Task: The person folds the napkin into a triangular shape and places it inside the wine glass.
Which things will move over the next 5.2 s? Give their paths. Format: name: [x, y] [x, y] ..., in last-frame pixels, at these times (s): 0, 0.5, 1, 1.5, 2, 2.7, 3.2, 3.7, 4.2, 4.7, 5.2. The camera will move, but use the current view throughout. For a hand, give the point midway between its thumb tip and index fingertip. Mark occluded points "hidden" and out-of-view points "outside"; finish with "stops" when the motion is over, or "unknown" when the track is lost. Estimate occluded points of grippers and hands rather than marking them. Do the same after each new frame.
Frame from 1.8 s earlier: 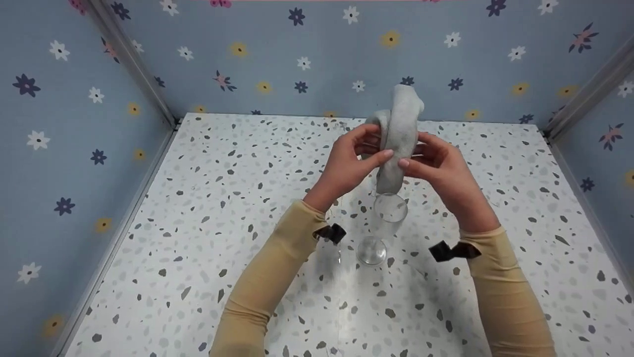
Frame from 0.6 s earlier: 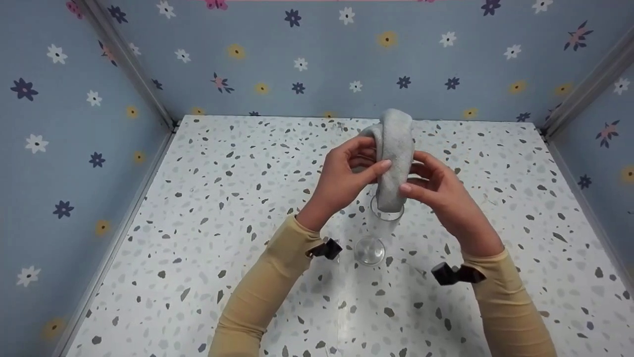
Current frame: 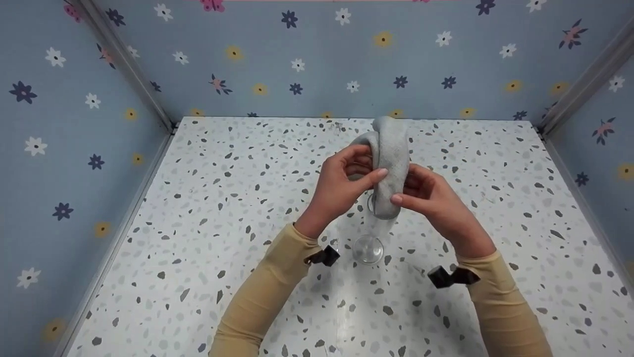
gray cloth napkin: [390, 166] [391, 168] [388, 171] [385, 168] [387, 163] [387, 168] [387, 172] [386, 173] [387, 175] [386, 178] [383, 164]
clear wine glass: [378, 225] [378, 225] [378, 225] [378, 225] [378, 225] [378, 225] [378, 225] [378, 225] [378, 225] [375, 226] [372, 207]
left hand: [374, 158] [374, 168] [368, 167] [365, 168] [367, 160] [366, 173] [367, 176] [360, 170] [364, 181] [362, 181] [362, 162]
right hand: [383, 177] [378, 185] [391, 165] [385, 160] [383, 162] [384, 176] [387, 177] [383, 176] [382, 183] [384, 195] [382, 176]

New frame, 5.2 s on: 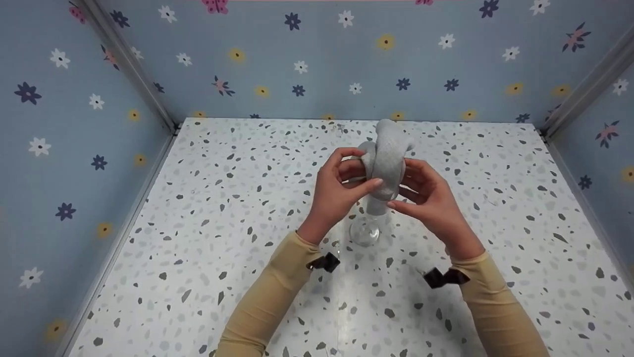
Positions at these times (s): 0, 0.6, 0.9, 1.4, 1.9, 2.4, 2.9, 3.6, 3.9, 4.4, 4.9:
gray cloth napkin: [386, 167] [382, 162] [381, 162] [384, 157] [384, 158] [384, 162] [384, 163] [383, 161] [383, 161] [382, 149] [390, 137]
left hand: [365, 164] [362, 156] [363, 152] [366, 156] stops
right hand: [385, 179] [385, 157] [385, 155] [384, 158] [382, 163] [409, 145] [410, 136] [386, 123] [382, 124] [381, 117] [393, 127]

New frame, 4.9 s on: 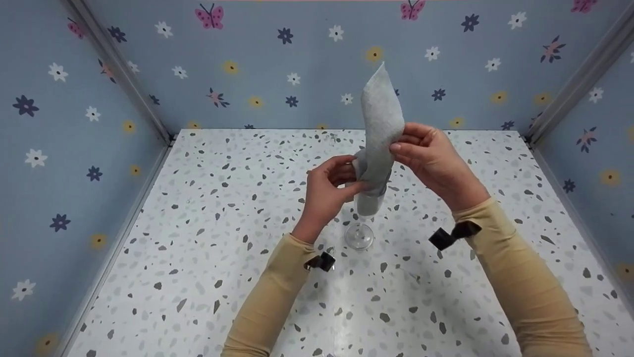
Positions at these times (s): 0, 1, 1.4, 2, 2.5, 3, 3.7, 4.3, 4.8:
gray cloth napkin: [379, 144] [383, 207] [375, 208] [372, 207] [369, 202] [371, 201] [371, 192] [368, 193] [368, 187]
left hand: [355, 167] [351, 167] [349, 167] [351, 160] [355, 167] [354, 170] [346, 186] [349, 182] [352, 182]
right hand: [382, 134] [382, 203] [374, 217] [388, 194] [375, 195] [379, 187] [385, 175] [385, 191] [375, 175]

